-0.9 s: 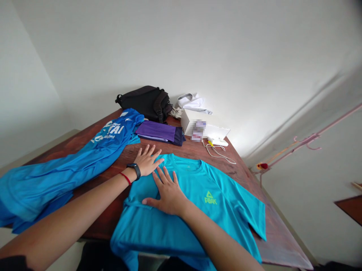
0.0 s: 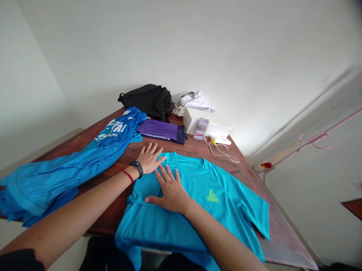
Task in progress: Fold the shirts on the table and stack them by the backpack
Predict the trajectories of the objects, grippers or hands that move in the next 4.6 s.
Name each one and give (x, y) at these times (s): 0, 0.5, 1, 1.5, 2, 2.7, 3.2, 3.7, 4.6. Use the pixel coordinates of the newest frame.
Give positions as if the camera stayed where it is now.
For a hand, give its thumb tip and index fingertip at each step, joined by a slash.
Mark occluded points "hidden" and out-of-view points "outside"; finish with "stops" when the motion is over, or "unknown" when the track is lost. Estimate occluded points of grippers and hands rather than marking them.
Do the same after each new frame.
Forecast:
left hand: (165, 158)/(162, 149) (165, 158)/(163, 149) (168, 162)/(170, 155) (167, 160)/(167, 163) (170, 173)/(161, 171) (172, 182)/(176, 171) (172, 177)/(182, 172) (173, 172)/(172, 172) (207, 195)/(209, 192)

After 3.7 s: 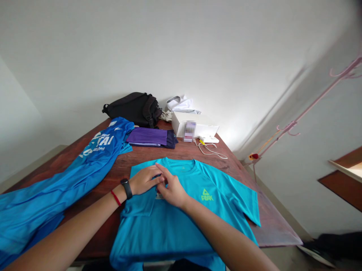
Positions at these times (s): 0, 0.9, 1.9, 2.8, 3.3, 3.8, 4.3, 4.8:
turquoise T-shirt with green logo: (182, 209) (182, 209) (191, 202) (193, 208) (190, 209) (189, 209) (186, 207) (187, 211)
left hand: (164, 179)/(165, 179) (199, 196)/(201, 192) (255, 235)/(252, 205) (234, 161)/(232, 172) (226, 177)/(227, 165) (222, 174)/(224, 166) (211, 176)/(212, 169) (224, 173)/(221, 167)
right hand: (157, 184)/(155, 164) (246, 189)/(248, 186) (248, 182)/(247, 174) (226, 175)/(224, 165) (237, 207)/(237, 194) (242, 206)/(239, 203) (245, 205)/(242, 204) (246, 206)/(241, 206)

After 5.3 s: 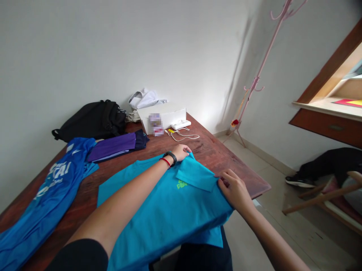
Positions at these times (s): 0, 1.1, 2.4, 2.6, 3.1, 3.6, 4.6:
right hand: (220, 179)/(214, 179) (214, 181)/(215, 184) stops

